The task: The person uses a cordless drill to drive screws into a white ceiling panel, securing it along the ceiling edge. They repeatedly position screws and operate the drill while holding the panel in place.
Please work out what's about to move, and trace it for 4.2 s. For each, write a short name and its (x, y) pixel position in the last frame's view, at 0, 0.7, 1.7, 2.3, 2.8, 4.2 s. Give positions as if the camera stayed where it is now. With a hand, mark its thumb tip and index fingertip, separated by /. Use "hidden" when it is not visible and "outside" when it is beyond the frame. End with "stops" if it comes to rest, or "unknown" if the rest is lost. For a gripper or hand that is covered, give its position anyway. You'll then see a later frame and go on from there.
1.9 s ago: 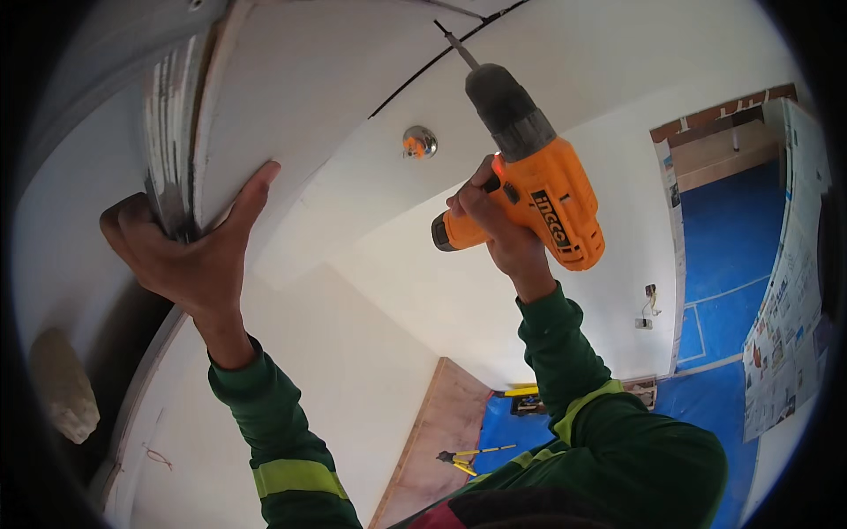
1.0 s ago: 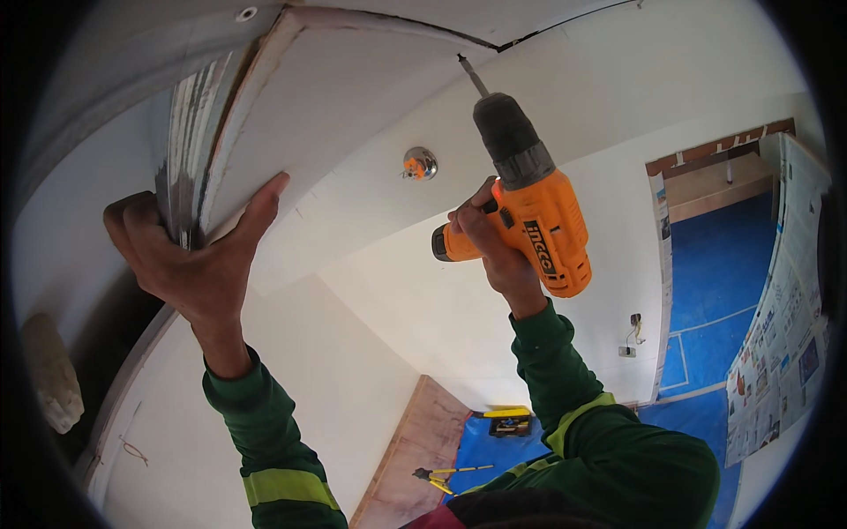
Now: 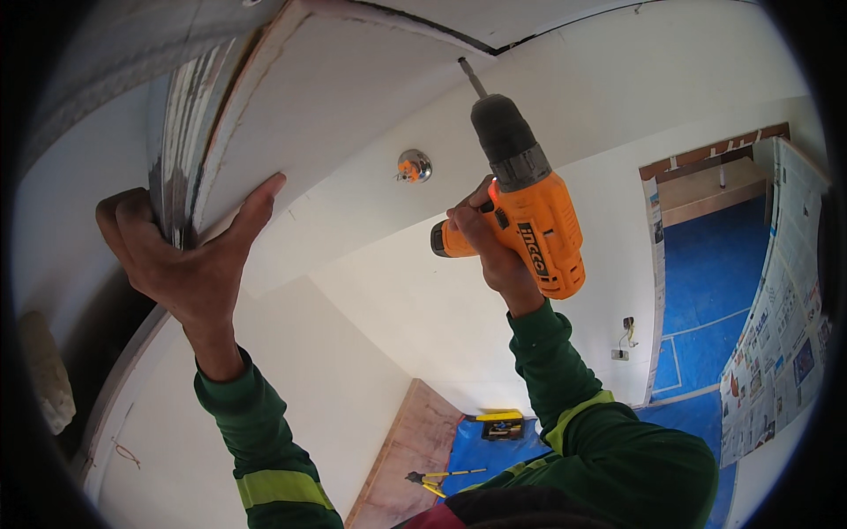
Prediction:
orange cordless drill: (529, 209) (529, 207) (530, 206) (533, 207) (537, 206) (539, 188)
small black screw: (462, 60) (462, 58) (463, 56) (463, 52) (465, 51) (460, 43)
right hand: (459, 215)/(465, 210) (460, 212)/(466, 211) (459, 211)/(464, 206) (461, 211)/(469, 208) (462, 211)/(471, 208) (477, 190)/(492, 189)

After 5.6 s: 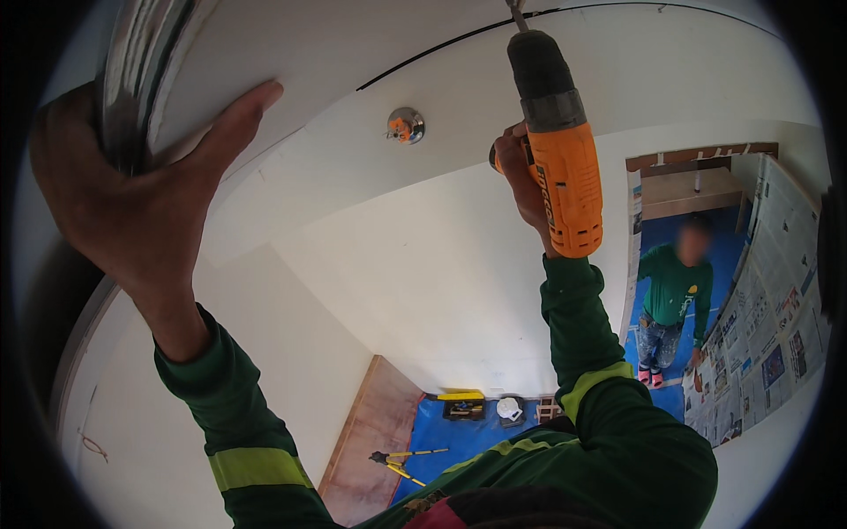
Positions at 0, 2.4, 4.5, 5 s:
orange cordless drill: (559, 152) (498, 185) (427, 197) (421, 172)
left hand: (248, 107)/(128, 76) (251, 116)/(156, 86) unknown
right hand: (499, 145)/(510, 139) (442, 204)/(454, 183) (370, 202)/(373, 171) (378, 198)/(387, 176)

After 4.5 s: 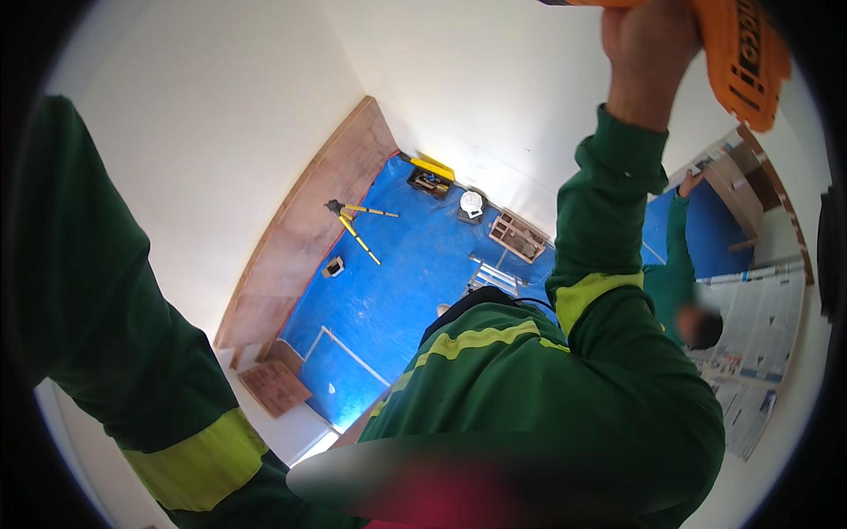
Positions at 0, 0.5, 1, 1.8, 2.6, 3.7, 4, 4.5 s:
orange cordless drill: (728, 33) outside outside outside outside outside outside outside

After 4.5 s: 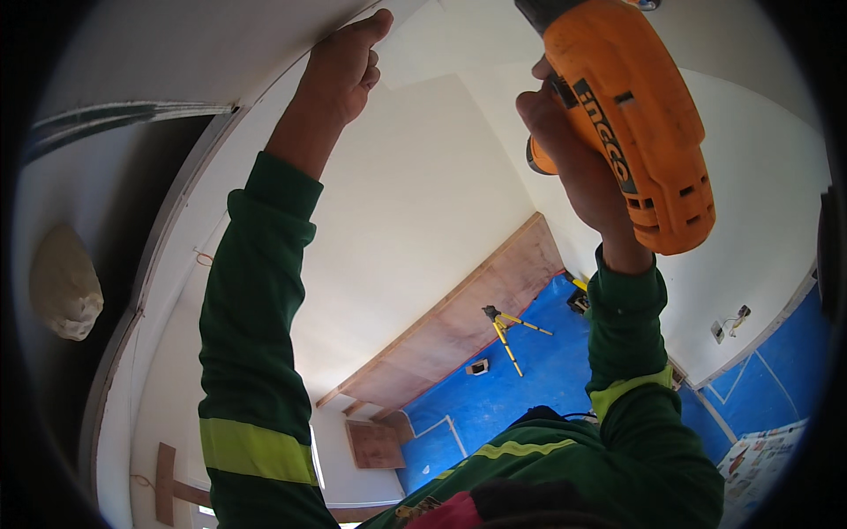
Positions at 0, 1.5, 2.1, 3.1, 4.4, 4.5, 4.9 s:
orange cordless drill: (611, 93) (490, 122) (472, 107) (469, 104) (460, 106) (467, 100) (469, 100)
left hand: (388, 11)/(383, 22) (377, 7)/(377, 11) (382, 6)/(381, 12) (381, 4)/(377, 13) (385, 10)/(391, 14) (374, 26)/(380, 29) (353, 319)/(370, 301)
right hand: (528, 109)/(542, 82) (440, 147)/(450, 108) (421, 134)/(433, 95) (417, 126)/(429, 98) (412, 124)/(419, 99) (412, 122)/(419, 97) (415, 119)/(419, 106)

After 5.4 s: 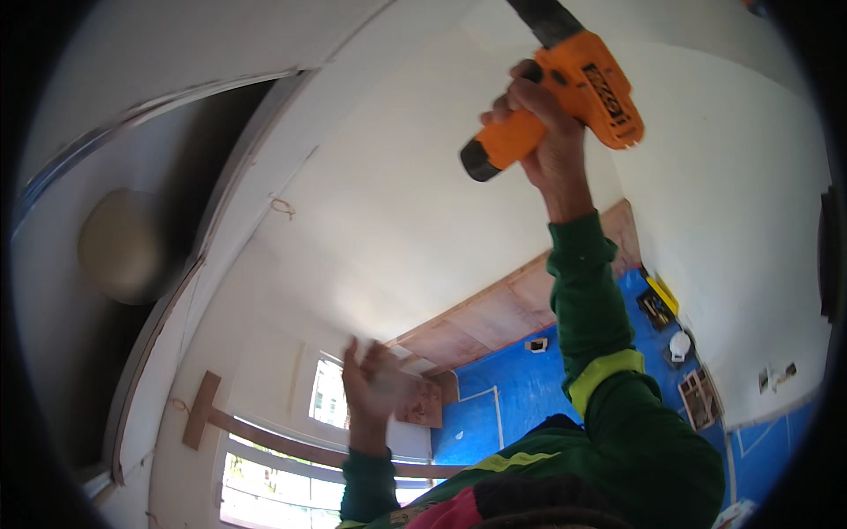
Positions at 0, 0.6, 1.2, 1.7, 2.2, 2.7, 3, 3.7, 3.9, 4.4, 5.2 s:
orange cordless drill: (576, 79) (579, 76) (570, 76) (572, 74) (570, 71) (568, 70) (571, 68) (572, 66) (577, 65) (588, 58) (569, 59)
left hand: (354, 341)/(373, 347) (304, 72)/(259, 48) (297, 62)/(258, 30) (296, 60)/(268, 38) (297, 59)/(270, 43) (305, 61)/(277, 43) (300, 54)/(276, 40) (306, 60)/(277, 37) (305, 54)/(271, 31) (289, 65)/(257, 41) (260, 61)/(258, 46)

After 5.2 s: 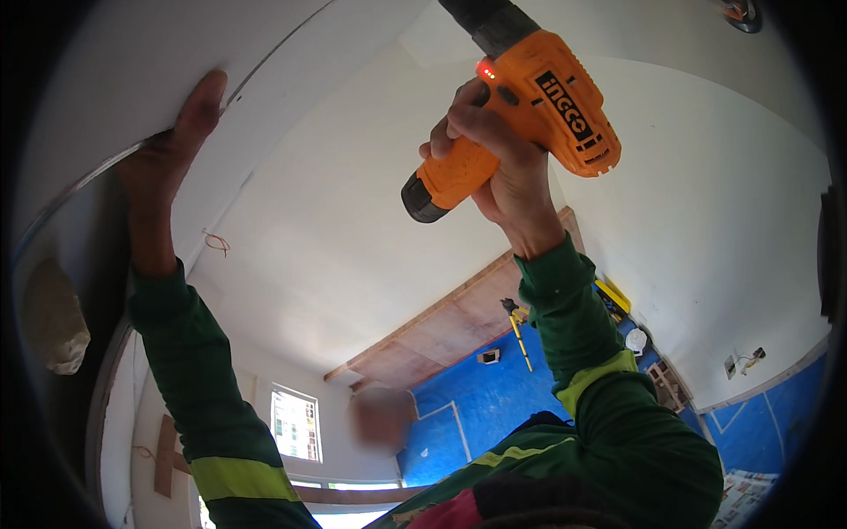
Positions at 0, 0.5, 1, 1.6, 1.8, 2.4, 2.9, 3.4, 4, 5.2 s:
orange cordless drill: (535, 85) (534, 83) (533, 79) (511, 68) (519, 66) (524, 72) (528, 88) (532, 85) (533, 84) (527, 79)
left hand: (178, 91)/(181, 71) (216, 97)/(171, 59) (215, 100)/(188, 74) (185, 111)/(144, 117) (185, 106)/(152, 120) outside outside (314, 32)/(325, 21) (229, 120)/(208, 87) (225, 107)/(237, 64)
right hand: (463, 115)/(470, 113) (463, 109)/(469, 112) (472, 108)/(475, 105) (460, 103)/(455, 81) (471, 100)/(467, 77) (475, 100)/(469, 83) (465, 103)/(464, 89) (467, 99)/(471, 105) (465, 97)/(475, 111) (459, 95)/(468, 107)

